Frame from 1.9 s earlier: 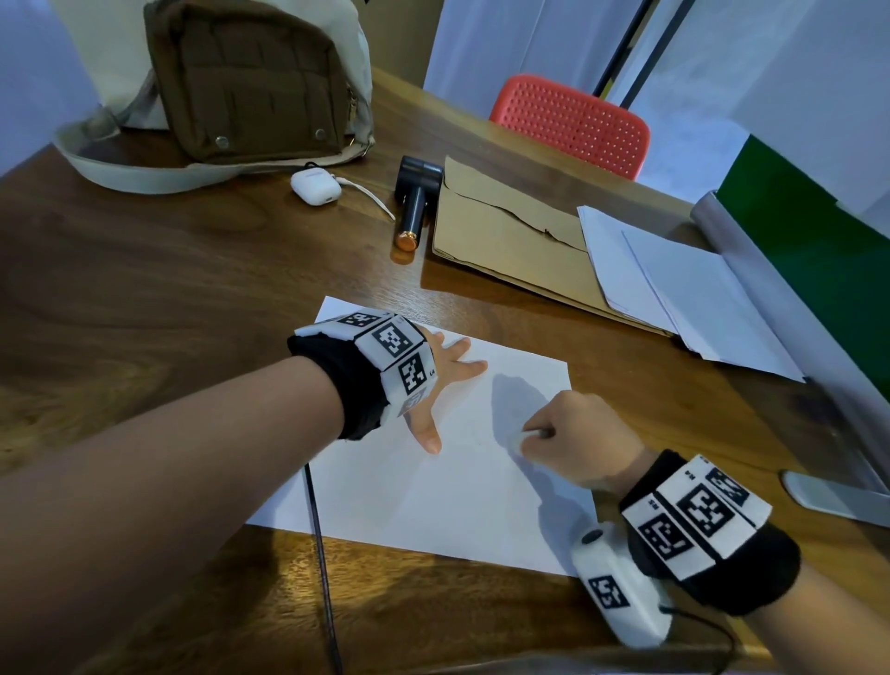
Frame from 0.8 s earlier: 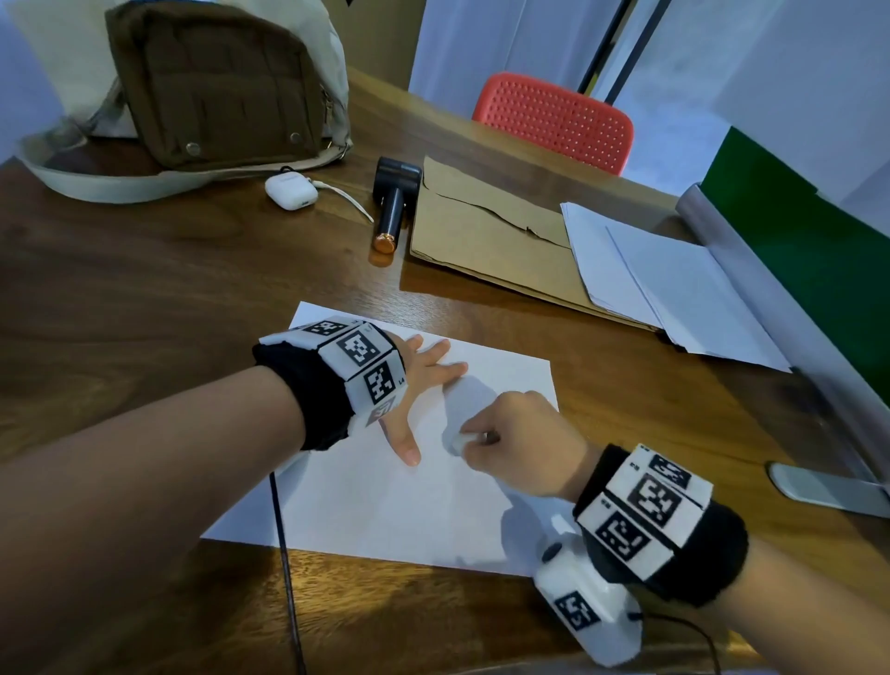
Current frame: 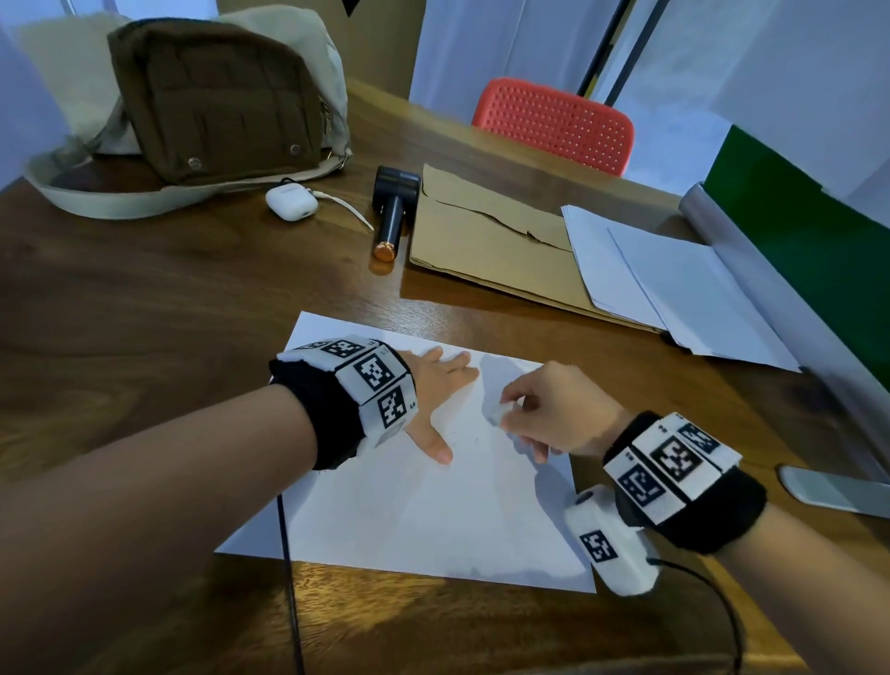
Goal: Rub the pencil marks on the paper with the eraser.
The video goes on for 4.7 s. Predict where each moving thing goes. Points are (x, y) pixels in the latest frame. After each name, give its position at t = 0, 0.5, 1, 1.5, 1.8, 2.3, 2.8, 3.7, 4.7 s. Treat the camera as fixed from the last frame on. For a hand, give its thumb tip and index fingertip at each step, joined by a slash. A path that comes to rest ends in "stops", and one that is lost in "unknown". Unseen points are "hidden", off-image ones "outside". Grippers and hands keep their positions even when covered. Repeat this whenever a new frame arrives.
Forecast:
white eraser: (502, 411) (493, 449) (480, 411) (468, 395) (490, 400) (499, 397) (510, 441) (523, 440) (494, 392)
left hand: (448, 455)/(475, 361) (444, 459)/(483, 368) (445, 460)/(479, 365) (444, 460)/(476, 351) (440, 466)/(490, 369) (435, 466)/(489, 372) (434, 467)/(488, 372) (435, 470)/(492, 373) (437, 468)/(480, 361)
right hand: (513, 410)/(507, 430) (493, 447)/(480, 453) (481, 410)/(466, 420) (467, 406)/(451, 416) (490, 409)/(467, 416) (501, 410)/(481, 409) (513, 444)/(487, 436) (526, 441)/(498, 438) (493, 397)/(477, 398)

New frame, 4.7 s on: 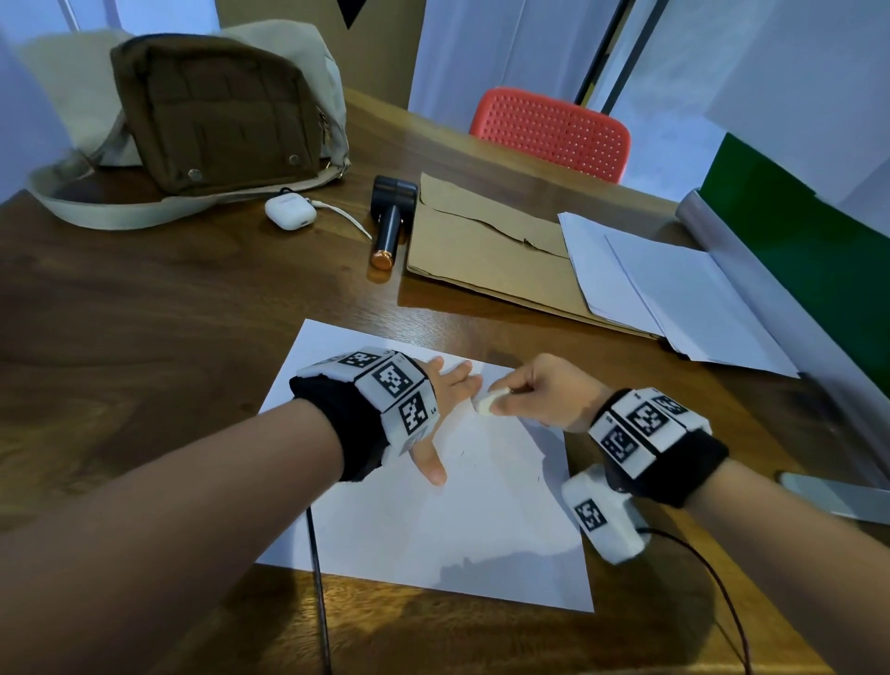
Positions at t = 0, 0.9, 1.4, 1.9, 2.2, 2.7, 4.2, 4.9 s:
white eraser: (491, 399) (484, 399) (473, 468) (497, 380) (486, 409) (513, 377) (511, 392) (483, 421)
left hand: (434, 476)/(478, 368) (435, 476)/(477, 368) (432, 477)/(476, 368) (469, 437)/(479, 375) stops
right hand: (490, 404)/(474, 405) (485, 405)/(474, 410) (475, 473)/(457, 476) (497, 376)/(506, 399) (491, 401)/(502, 417) (510, 370)/(518, 393) (516, 383)/(520, 410) (492, 416)/(515, 447)

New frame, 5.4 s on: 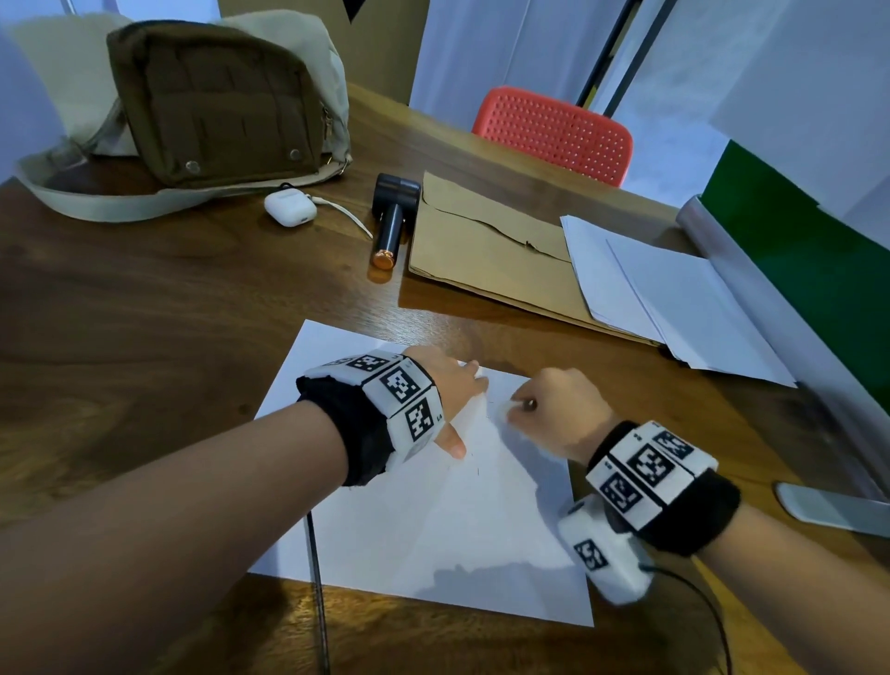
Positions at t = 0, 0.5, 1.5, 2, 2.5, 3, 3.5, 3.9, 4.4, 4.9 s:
white eraser: (510, 408) (533, 394) (493, 425) (496, 422) (528, 393) (515, 387) (479, 403) hidden hidden hidden
left hand: (468, 447)/(492, 371) (467, 446)/(491, 370) (468, 461)/(499, 379) (470, 458)/(491, 368) (468, 458)/(492, 366) (467, 460)/(488, 367) (467, 460)/(484, 369) (469, 455)/(469, 358) (467, 456)/(480, 360) (469, 457)/(476, 358)
right hand: (516, 398)/(521, 430) (528, 396)/(528, 398) (501, 416)/(502, 421) (505, 413)/(503, 410) (520, 393)/(522, 394) (504, 388)/(508, 392) (483, 397)/(494, 408) (477, 392)/(484, 402) (536, 359)/(540, 357) (512, 384)/(521, 386)

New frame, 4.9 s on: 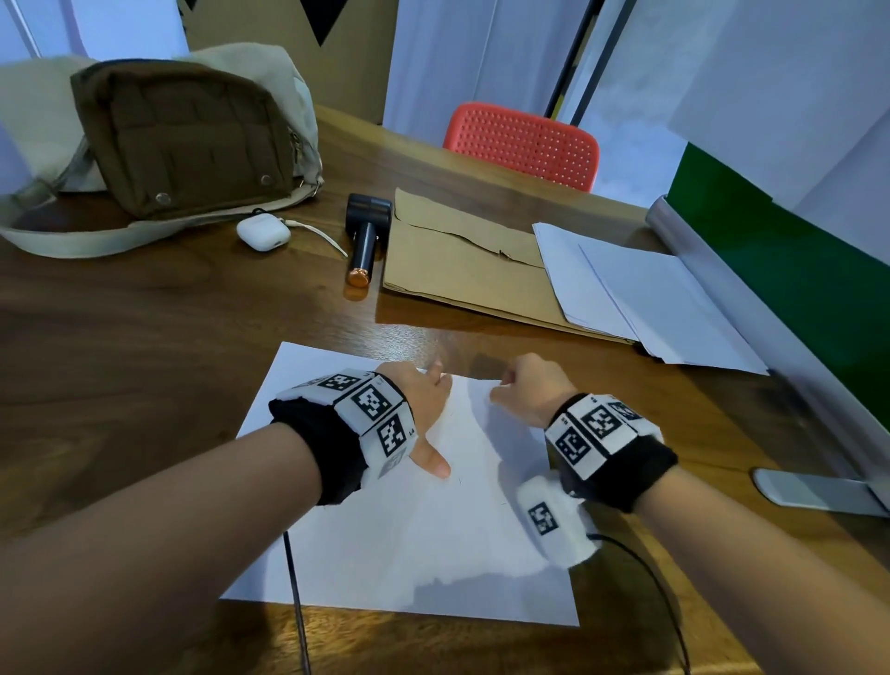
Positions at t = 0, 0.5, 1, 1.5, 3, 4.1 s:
white eraser: hidden hidden (449, 412) (514, 396) (621, 406) (624, 434)
left hand: (451, 467)/(454, 368) (444, 453)/(454, 369) (409, 384)/(431, 372) (402, 384)/(431, 364) (403, 382)/(424, 362) (325, 484)/(380, 373)
right hand: (490, 391)/(500, 393) (528, 396)/(539, 399) (441, 403)/(432, 427) (502, 391)/(496, 397) (608, 408)/(589, 403) (619, 428)/(608, 420)

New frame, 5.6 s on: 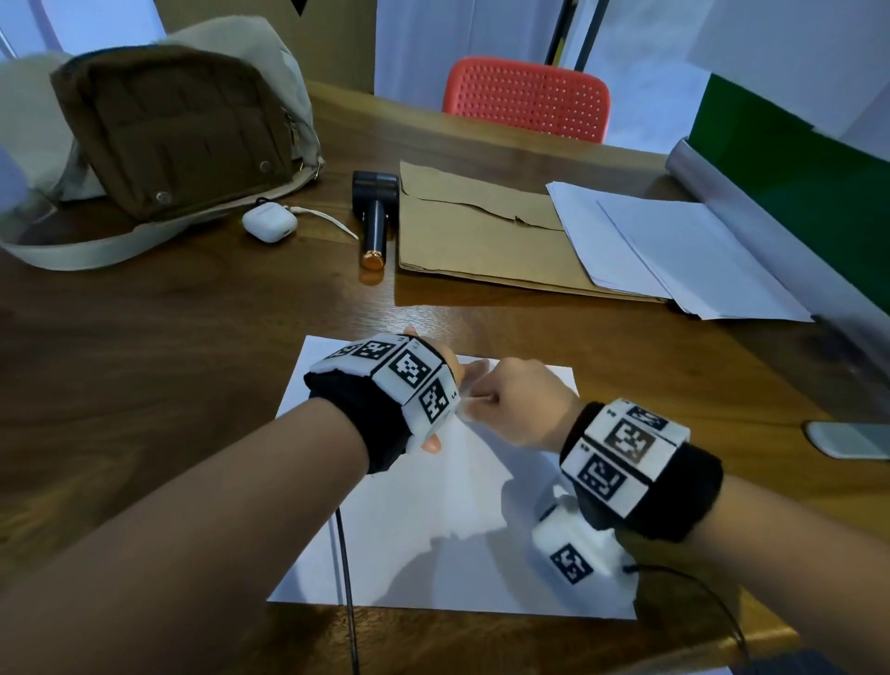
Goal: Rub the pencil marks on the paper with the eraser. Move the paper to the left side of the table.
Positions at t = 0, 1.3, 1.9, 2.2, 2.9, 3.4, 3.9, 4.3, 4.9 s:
white eraser: (464, 406) (576, 381) (689, 397) (691, 417) (603, 416) (617, 411) (667, 364) (706, 321) (661, 336)
white sheet of paper: (445, 470) (445, 470) (445, 470) (445, 470) (439, 441) (436, 422) (469, 322) (479, 292) (434, 264)
left hand: (446, 409)/(453, 353) (398, 442)/(421, 355) (387, 437)/(396, 356) (390, 357)/(372, 382) unknown
right hand: (466, 401)/(482, 428) (560, 368)/(556, 389) (684, 396)/(669, 389) (689, 409)/(669, 403) (599, 405)/(590, 413) (609, 414)/(600, 400) (655, 307)/(613, 306) (655, 287)/(618, 288) (619, 298)/(586, 309)

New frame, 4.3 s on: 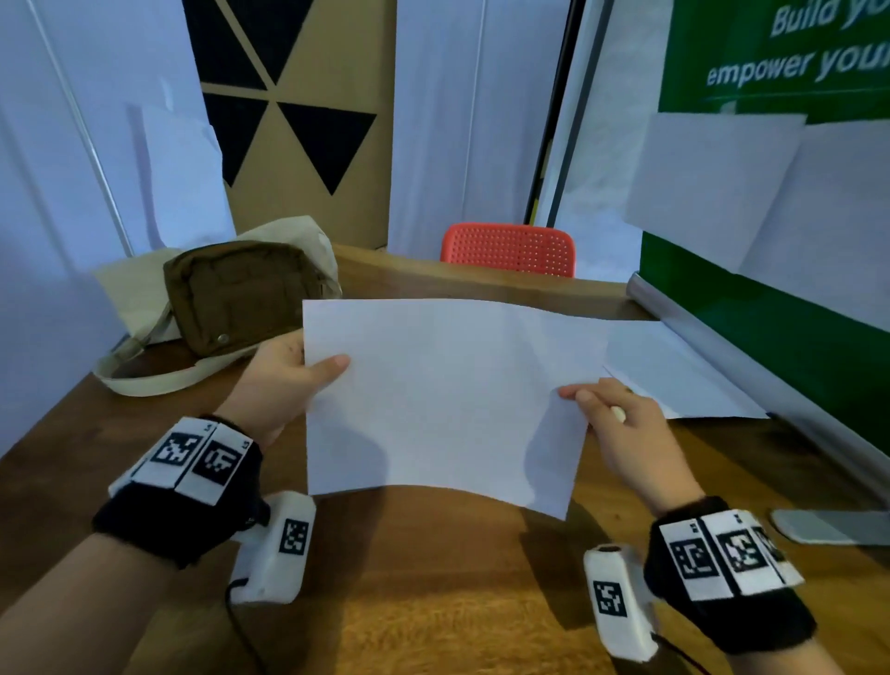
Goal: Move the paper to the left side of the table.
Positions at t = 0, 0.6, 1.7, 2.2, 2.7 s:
white eraser: (617, 415) (593, 429) hidden hidden hidden
white sheet of paper: (448, 399) (417, 381) hidden hidden (198, 543)
left hand: (344, 353)/(356, 340) (314, 347)/(330, 335) unknown
right hand: (579, 391)/(552, 393) (559, 401)/(534, 410) unknown

